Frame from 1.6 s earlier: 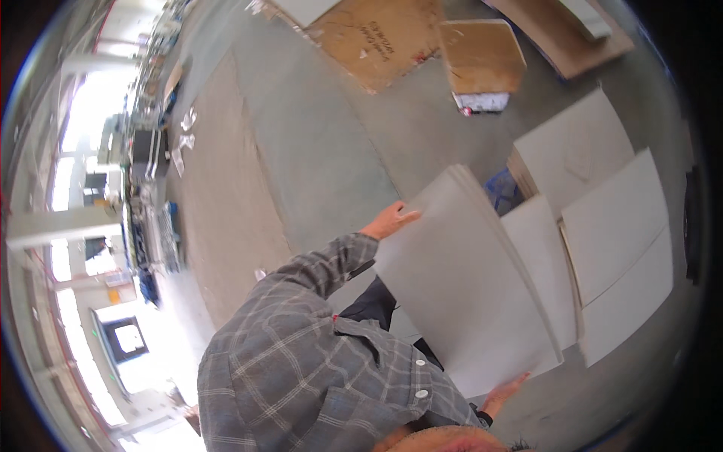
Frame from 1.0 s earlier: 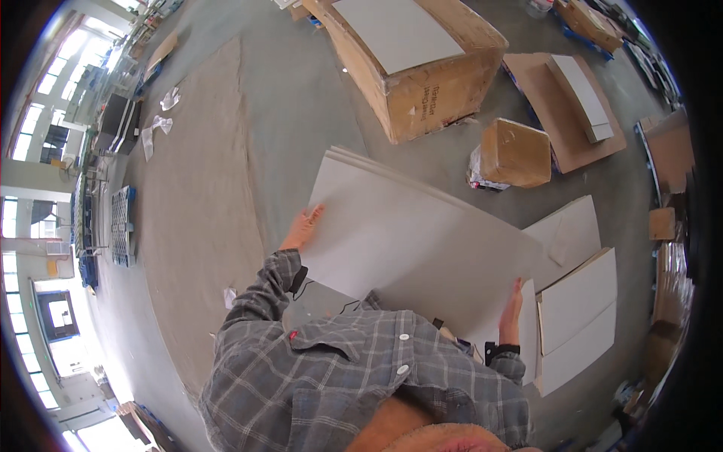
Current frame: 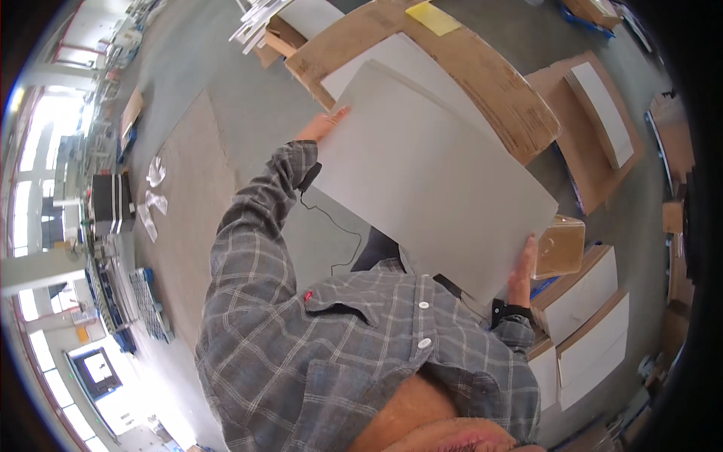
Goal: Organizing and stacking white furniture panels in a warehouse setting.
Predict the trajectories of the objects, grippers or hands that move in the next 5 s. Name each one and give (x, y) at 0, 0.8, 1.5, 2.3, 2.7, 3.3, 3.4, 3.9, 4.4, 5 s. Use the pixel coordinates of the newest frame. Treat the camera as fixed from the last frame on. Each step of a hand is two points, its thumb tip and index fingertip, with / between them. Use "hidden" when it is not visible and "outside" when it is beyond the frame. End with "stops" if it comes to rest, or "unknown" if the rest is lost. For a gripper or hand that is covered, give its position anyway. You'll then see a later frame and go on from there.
stack of white panels: (429, 181) (422, 133) (399, 92) stops
left hand: (343, 108)/(339, 129) (367, 74)/(357, 60) (418, 233)/(434, 212) (477, 378)/(485, 371) (510, 381)/(508, 374) (507, 353)/(501, 350) (505, 346)/(496, 344) (518, 338)/(506, 333) (512, 345)/(506, 333) (516, 347)/(511, 338)
right hand: (534, 235)/(522, 229) (477, 210)/(476, 218) (471, 252)/(465, 245) (443, 410)/(442, 400) (467, 419)/(465, 411) (497, 409)/(489, 397) (501, 411)/(494, 402) (506, 403)/(498, 395) (519, 420)/(516, 420) (518, 415)/(511, 416)

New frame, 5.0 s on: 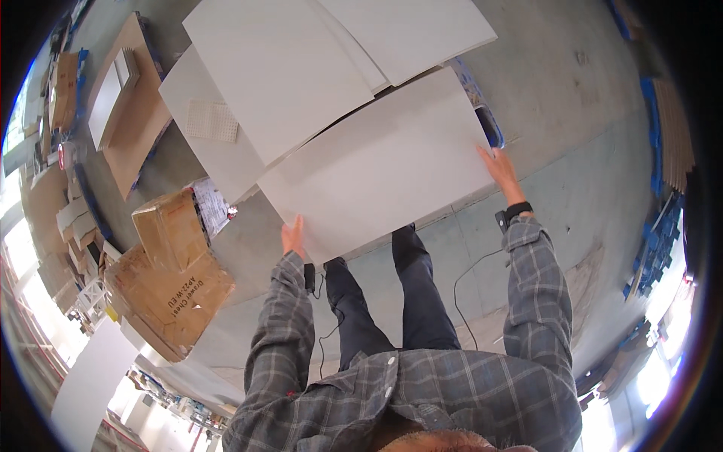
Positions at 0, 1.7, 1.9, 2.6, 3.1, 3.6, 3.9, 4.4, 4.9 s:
stack of white panels: (378, 169) (257, 318) (232, 323) (169, 345) (149, 344) (150, 341) (147, 345) (146, 341) (153, 340)
left hand: (299, 216)/(297, 216) (251, 336)/(263, 330) (233, 352)/(250, 342) (180, 368)/(192, 358) (150, 354)/(161, 349) (152, 338)/(151, 344) (150, 348)/(152, 355) (191, 358)/(195, 356) (194, 354)/(195, 357)
right hand: (478, 151)/(490, 153) (308, 231)/(311, 218) (262, 238)/(272, 221) (151, 273)/(165, 267) (144, 301)/(156, 297) (162, 328)/(166, 317) (158, 324)/(159, 308) (138, 312)/(144, 310) (143, 322)/(151, 304)

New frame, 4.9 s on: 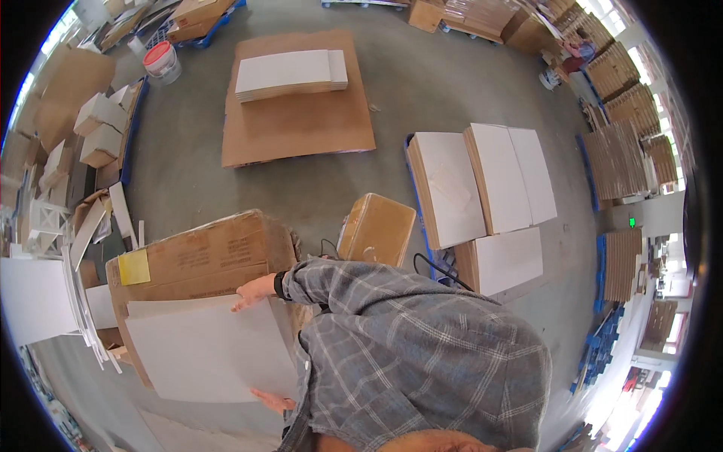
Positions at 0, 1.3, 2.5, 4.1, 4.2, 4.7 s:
stack of white panels: (209, 348) (193, 320) (193, 320) (229, 344) (230, 343) (225, 333)
small taped cardboard box stool: (376, 231) hidden (374, 253) hidden hidden hidden
left hand: (254, 390)/(243, 396) (302, 246)/(301, 238) (383, 275)/(388, 283) (271, 394)/(264, 388) (273, 394)/(266, 388) (306, 361)/(286, 374)
right hand: (233, 312)/(246, 296) (319, 171)/(323, 172) (379, 184)/(382, 193) (216, 304)/(211, 296) (215, 305)/(212, 297) (220, 275)/(213, 290)

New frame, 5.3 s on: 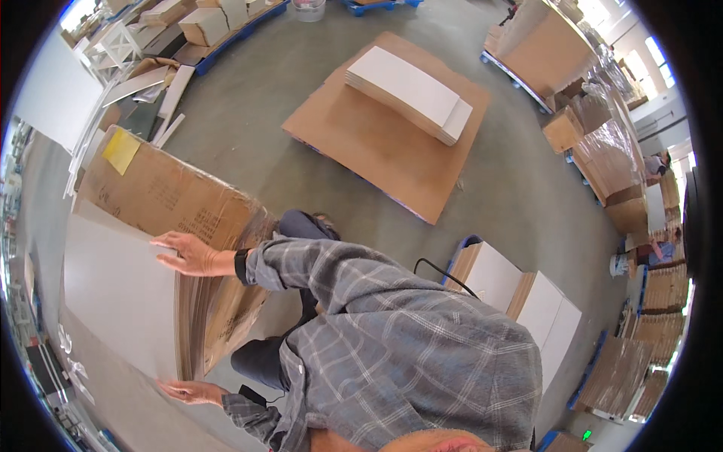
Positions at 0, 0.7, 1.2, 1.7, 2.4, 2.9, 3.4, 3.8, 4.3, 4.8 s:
stack of white panels: (122, 288) (118, 301) (117, 294) (114, 294) (116, 288) (120, 289) (121, 309) (131, 290) stops
left hand: (169, 385)/(157, 381) (196, 390)/(169, 393) (195, 383)/(162, 388) (196, 371)/(159, 377) (194, 367)/(179, 351) (242, 342)/(244, 337) (244, 340)/(244, 334) (246, 331)/(246, 327) stops
right hand: (163, 262)/(154, 243) (170, 278)/(161, 253) (163, 275)/(155, 252) (159, 247)/(152, 234) (166, 237)/(158, 230) (166, 230)/(166, 235) (169, 243)/(170, 239) (165, 215)/(181, 213) (168, 211)/(179, 211) (173, 218)/(181, 217)

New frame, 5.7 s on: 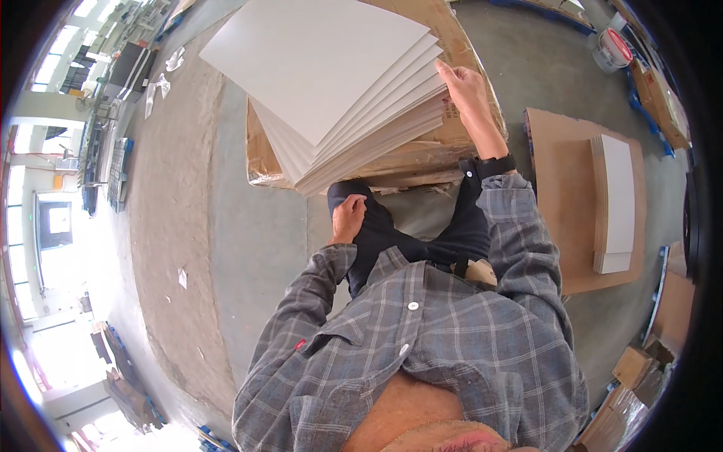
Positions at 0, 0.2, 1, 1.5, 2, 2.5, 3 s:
stack of white panels: (322, 59) (320, 58) (314, 51) (314, 49) (314, 42) (314, 39) (310, 36)

